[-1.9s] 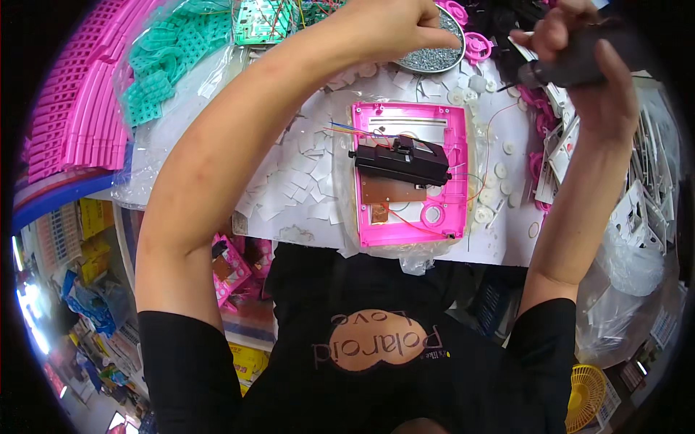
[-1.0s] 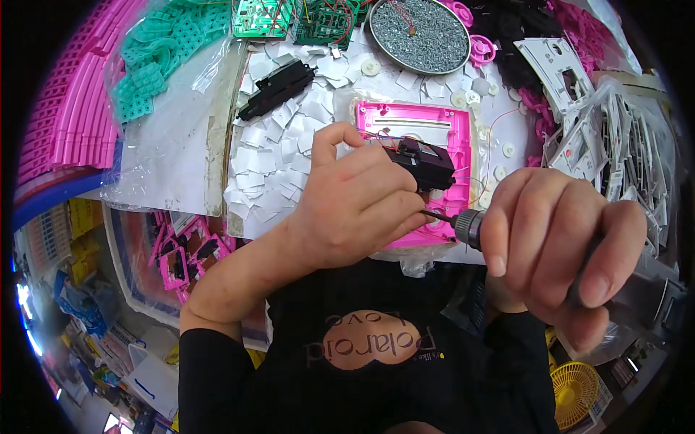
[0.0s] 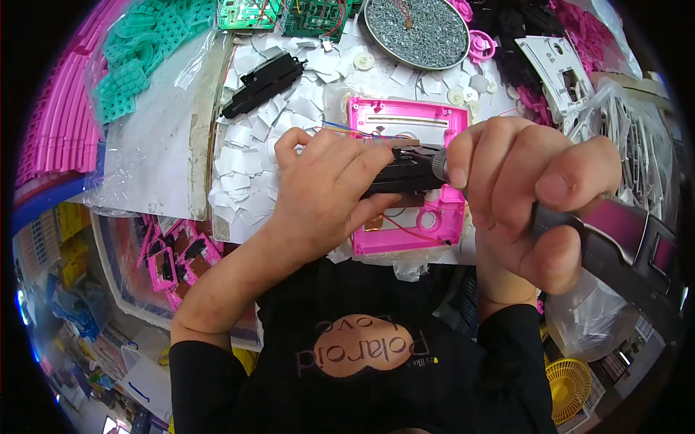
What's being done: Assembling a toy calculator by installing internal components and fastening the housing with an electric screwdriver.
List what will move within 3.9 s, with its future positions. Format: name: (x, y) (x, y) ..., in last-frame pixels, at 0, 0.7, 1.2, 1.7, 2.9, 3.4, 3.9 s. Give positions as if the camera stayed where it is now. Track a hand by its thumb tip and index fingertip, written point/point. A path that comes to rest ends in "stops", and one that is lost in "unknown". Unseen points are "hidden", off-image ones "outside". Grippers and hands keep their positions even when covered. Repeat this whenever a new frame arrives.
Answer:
electric screwdriver: (581, 228) (571, 222) (572, 201) (573, 206) (632, 57) (632, 57) (593, 38)
black plastic roller module: (402, 171) (400, 175) (401, 173) (401, 171) (420, 119) (415, 123) (431, 122)
left hand: (386, 200)/(389, 156) (391, 202)/(387, 170) (394, 202)/(389, 172) (395, 203)/(388, 169) (383, 179)/(384, 120) (382, 175)/(386, 117) (416, 48)/(414, 44)
right hand: (555, 290)/(558, 189) (520, 284)/(513, 174) (501, 238)/(490, 145) (494, 311)/(525, 58) (443, 106)/(474, 101) (439, 146)/(437, 104) unknown

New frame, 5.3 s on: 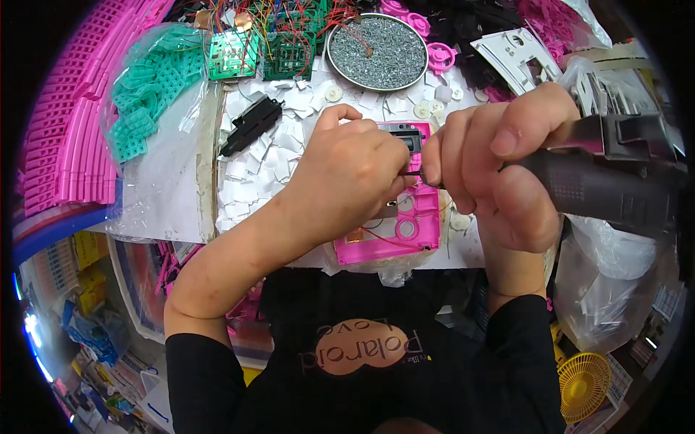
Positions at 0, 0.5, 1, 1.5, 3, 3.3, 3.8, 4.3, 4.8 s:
electric screwdriver: (570, 174) (557, 99) (539, 49) (529, 11) (549, 34) stops
pink housing with circuit board: (388, 197) (388, 197) (385, 194) (194, 310) hidden hidden hidden hidden hidden
black plastic roller module: (395, 138) (398, 141) (398, 141) (171, 291) hidden hidden hidden hidden hidden
pink wheel knob: hidden hidden (442, 48) (438, 58) (397, 196) (406, 196) stops
pink housing frame: hidden hidden hidden hidden hidden hidden (75, 143) (376, 176) (354, 179)
left hand: (403, 182)/(394, 165) (392, 163)/(391, 133) (393, 162)/(394, 136) (174, 304)/(172, 271) (379, 249)/(394, 220) (386, 245)/(399, 220) (77, 159)/(64, 175) (342, 284)/(289, 228) (298, 183)/(302, 142)
right hand: (501, 177)/(511, 125) (465, 82)/(475, 67) (476, 65)/(453, 33) (458, 38)/(450, 29) (412, 189)/(409, 178) (416, 184)/(408, 178) (419, 197)/(407, 174) (384, 267)/(354, 177) (591, 111)/(599, 100)

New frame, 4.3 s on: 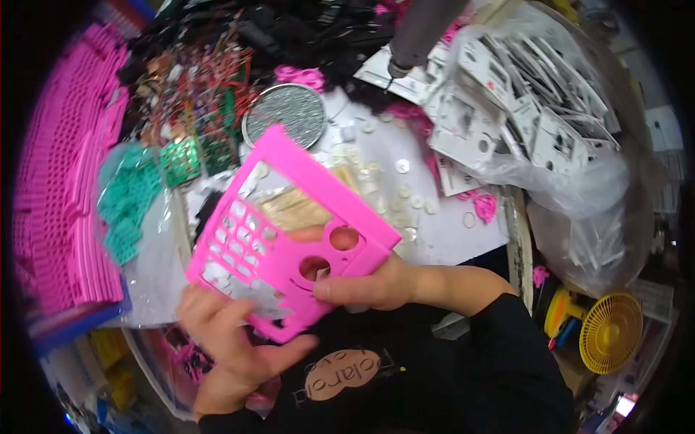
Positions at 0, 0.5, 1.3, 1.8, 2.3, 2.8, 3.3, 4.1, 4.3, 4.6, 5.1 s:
pink housing frame: (291, 233) (290, 237) (299, 262) (298, 268) (294, 278) (287, 284) (284, 284) (254, 266) (265, 276) (281, 259) (284, 245)
white printed faceplate: hidden (478, 63) (311, 283) (250, 270) (285, 300) (276, 303) (283, 307) (250, 287) (265, 293) (281, 276) (282, 261)
left hand: (298, 322)/(238, 289) (245, 255)/(244, 221) (273, 288)/(256, 237) (217, 293)/(169, 239) (250, 304)/(211, 248) (247, 303)/(209, 251) (253, 316)/(209, 268) (203, 289)/(205, 266) (190, 268)/(209, 252) (200, 240)/(226, 251) (210, 277)/(246, 253)
right hand: (315, 300)/(280, 239) (491, 76)/(497, 61) (318, 227)/(304, 177) (311, 253)/(297, 222) (305, 291)/(287, 237) (297, 311)/(277, 251) (289, 296)/(275, 251) (302, 320)/(275, 266) (320, 324)/(293, 272) (321, 312)/(303, 263) (329, 299)/(314, 244)

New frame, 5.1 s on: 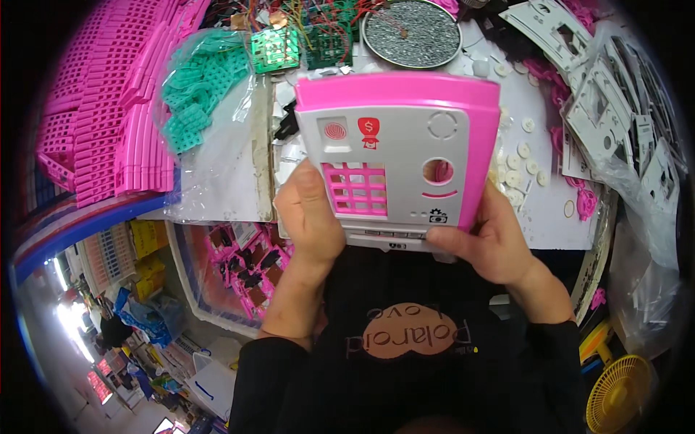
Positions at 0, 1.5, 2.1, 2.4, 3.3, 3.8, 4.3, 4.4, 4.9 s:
pink housing frame: (396, 157) (437, 163) (430, 165) stops
white printed faceplate: (386, 176) (432, 121) (422, 124) stops
small white plastic disc: hidden hidden hidden hidden (443, 205) (451, 172) (453, 174) stops
left hand: (297, 169)/(345, 155) (396, 161)/(391, 115) (425, 216)/(447, 186) (426, 214)/(448, 186) (440, 218)/(430, 226) (406, 202)/(396, 196) (399, 183)/(391, 183) (402, 166)/(393, 169) (413, 42)/(403, 45)
right hand: (431, 236)/(429, 168) (489, 186)/(483, 139) (496, 116)/(489, 99) (505, 71)/(506, 64) (459, 207)/(460, 190) (461, 170)/(472, 166) (463, 169)/(470, 162) (467, 168)/(470, 162) (532, 84)/(540, 57)

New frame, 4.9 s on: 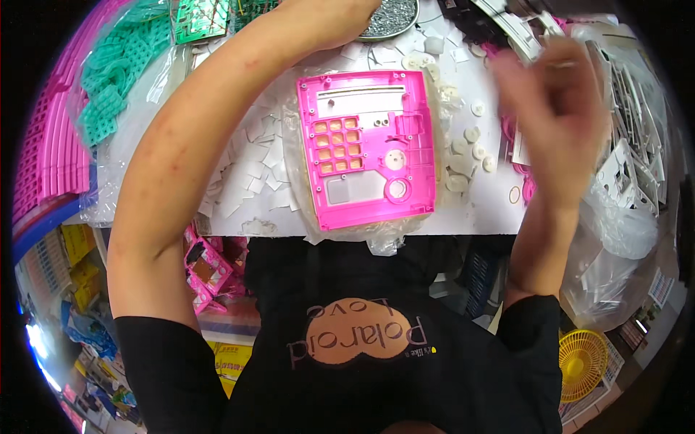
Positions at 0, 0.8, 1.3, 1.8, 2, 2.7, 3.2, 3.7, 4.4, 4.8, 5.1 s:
electric screwdriver: (620, 80) (604, 195) (598, 182) (603, 98) (600, 70) outside outside hidden hidden (587, 50) (581, 71)
small white plastic disc: (395, 159) (395, 159) (395, 159) (395, 159) (394, 160) (384, 209) (389, 221) (395, 157) stops
left hand: (360, 11)/(347, 14) (400, 177)/(401, 168) (398, 166)/(401, 153) (353, 200)/(359, 189) (359, 200)/(364, 190) (375, 225)/(371, 216) (378, 230)/(370, 229) (349, 213)/(348, 199) (332, 178)/(334, 169) (378, 194)/(389, 173) (376, 211)/(393, 172)
right hand: (506, 67)/(522, 41) (642, 297)/(636, 189) (630, 251)/(606, 166) (465, 143)/(515, 104) (414, 160)/(419, 149) (405, 203)/(409, 195) (394, 220)/(405, 215) (403, 151)/(417, 147) (466, 139)/(493, 125) unknown

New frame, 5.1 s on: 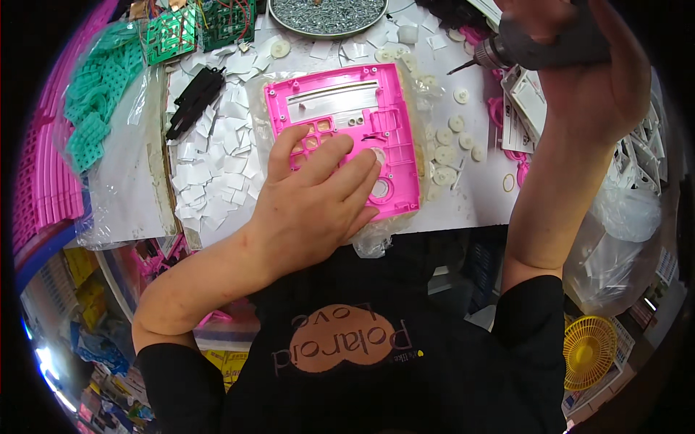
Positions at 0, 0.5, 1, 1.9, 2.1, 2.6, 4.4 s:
electric screwdriver: (559, 39) (549, 132) (521, 179) hidden hidden hidden hidden
white printed faceplate: (333, 100) (335, 98) (331, 100) (263, 111) (263, 111) (263, 111) hidden
teal rubber keypad: hidden hidden hidden (157, 145) (215, 191) (309, 176) (272, 176)
left hand: (360, 211)/(374, 170) (351, 206)/(367, 174) (364, 200)/(371, 170) (146, 150)/(148, 138) (215, 165)/(232, 152) (233, 180)/(229, 157) unknown

